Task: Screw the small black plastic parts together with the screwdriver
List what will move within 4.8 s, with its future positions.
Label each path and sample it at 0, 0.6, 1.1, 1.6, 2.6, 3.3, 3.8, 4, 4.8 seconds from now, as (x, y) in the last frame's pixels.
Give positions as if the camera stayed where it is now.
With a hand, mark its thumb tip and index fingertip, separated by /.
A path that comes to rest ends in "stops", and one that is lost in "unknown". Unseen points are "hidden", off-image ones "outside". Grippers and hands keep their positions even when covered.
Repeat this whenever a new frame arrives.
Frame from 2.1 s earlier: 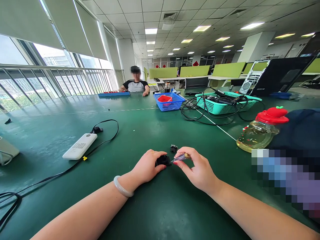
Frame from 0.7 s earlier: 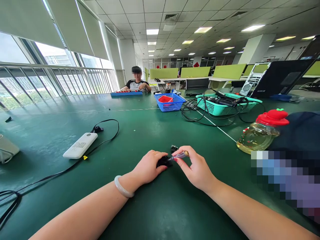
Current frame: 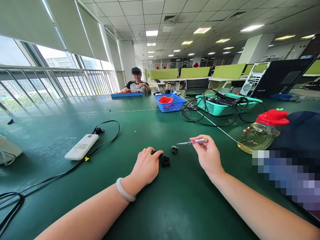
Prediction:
slim screwdriver with clear handle: (194, 142) (191, 145) (191, 146) (190, 147) (187, 150) stops
black plastic housing: (165, 161) (165, 164) (165, 164) (164, 163) (64, 177) (61, 185) (62, 184) (62, 185) (65, 183)
small black insert with metal pins: (174, 149) (174, 149) (170, 163) (169, 166) hidden hidden hidden hidden hidden
left hand: (157, 157)/(163, 152) (169, 168)/(170, 162) (168, 167)/(171, 156) (166, 166)/(167, 163) (70, 177)/(71, 172) (57, 185)/(61, 172) (59, 188)/(67, 175) (60, 188)/(67, 176) (63, 194)/(58, 182)
right hand: (192, 140)/(195, 139) (188, 143)/(191, 141) (192, 142)/(195, 139) (191, 142)/(195, 138) (188, 146)/(191, 139) (188, 146)/(190, 140) stops

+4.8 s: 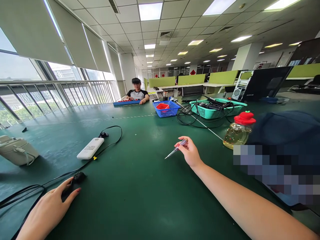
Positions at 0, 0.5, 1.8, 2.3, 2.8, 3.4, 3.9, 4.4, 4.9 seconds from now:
left hand: (79, 186)/(72, 178) (66, 185)/(64, 177) (73, 174)/(80, 164) (77, 173)/(82, 164) (77, 172)/(82, 164) (78, 174)/(85, 165) (78, 172)/(81, 161) (83, 174)/(79, 158) (82, 173)/(80, 159)

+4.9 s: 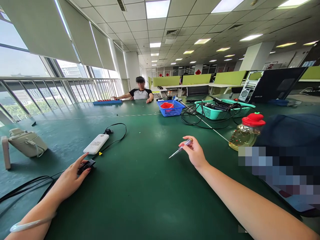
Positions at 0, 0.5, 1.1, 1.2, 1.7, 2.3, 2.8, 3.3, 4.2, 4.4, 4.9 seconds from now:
slim screwdriver with clear handle: (181, 149) (181, 148) (180, 149) (181, 149) (180, 150) (174, 161) (181, 157) (174, 168) (172, 171) (171, 174) (172, 170)
black plastic housing: (86, 166) (89, 168) (89, 169) (89, 170) (96, 165) (162, 155) (160, 156) stops
left hand: (89, 166)/(86, 153) (88, 170)/(91, 155) (88, 170)/(92, 158) (89, 171)/(93, 159) (98, 166)/(100, 159) (164, 156)/(166, 151) (162, 160)/(164, 155) (164, 161)/(165, 151) (164, 161)/(161, 155) (164, 162)/(160, 155) (164, 165)/(161, 155)
right hand: (181, 144)/(184, 139) (181, 144)/(183, 139) (181, 144)/(183, 139) (181, 144)/(183, 139) (181, 145)/(182, 140) (172, 162)/(167, 157) (177, 156)/(172, 157) (168, 168)/(164, 170) (169, 173)/(161, 174) (169, 175)/(161, 177) (170, 171)/(163, 173)

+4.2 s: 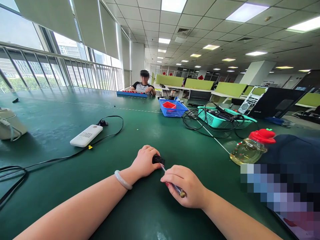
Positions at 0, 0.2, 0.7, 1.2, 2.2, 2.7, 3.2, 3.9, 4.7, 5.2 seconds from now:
slim screwdriver with clear handle: (174, 182) (172, 185) (174, 180) (169, 189) (172, 184) (173, 182) (168, 185) (170, 180) (174, 169) (177, 172)
right hand: (169, 183)/(161, 184) (169, 186)/(160, 187) (171, 182)/(163, 183) (168, 192)/(160, 193) (164, 184)/(163, 189) (165, 184)/(163, 189) (161, 193)/(158, 187) (165, 184)/(158, 180) (169, 170)/(164, 169) (174, 173)/(170, 169)

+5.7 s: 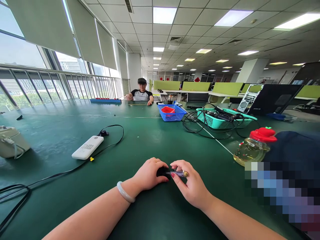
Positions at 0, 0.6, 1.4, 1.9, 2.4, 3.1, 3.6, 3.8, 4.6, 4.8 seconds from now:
slim screwdriver with clear handle: (177, 173) (183, 169) (191, 161) (192, 159) (194, 157) (191, 158) (189, 163) (190, 164) (191, 160) (190, 160)
black plastic housing: (162, 172) (164, 172) (164, 171) (164, 173) (163, 173) (163, 172) (166, 174) (167, 176) (171, 181) (170, 180)
small black insert with metal pins: (176, 167) (176, 168) (176, 168) (176, 168) (176, 168) (176, 168) (172, 170) (171, 175) hidden hidden
left hand: (168, 181)/(168, 170) (168, 181)/(169, 170) (168, 177)/(170, 167) (163, 165)/(169, 160) (158, 166)/(156, 166) (169, 176)/(169, 161) (170, 180)/(173, 167) (172, 183)/(173, 173) (170, 181)/(179, 182) (168, 180)/(176, 181)
right hand: (175, 172)/(171, 167) (181, 166)/(180, 172) (192, 154)/(188, 161) unknown

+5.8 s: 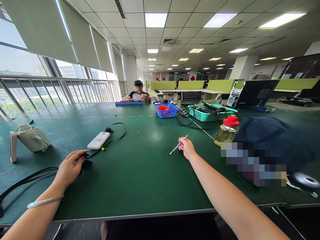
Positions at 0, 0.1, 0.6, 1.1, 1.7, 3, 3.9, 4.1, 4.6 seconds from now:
left hand: (84, 157)/(88, 151) (85, 158)/(87, 150) (85, 160)/(88, 157) (86, 161)/(89, 157) (89, 164)/(85, 156) (92, 161)/(95, 156) (93, 161)/(96, 158) stops

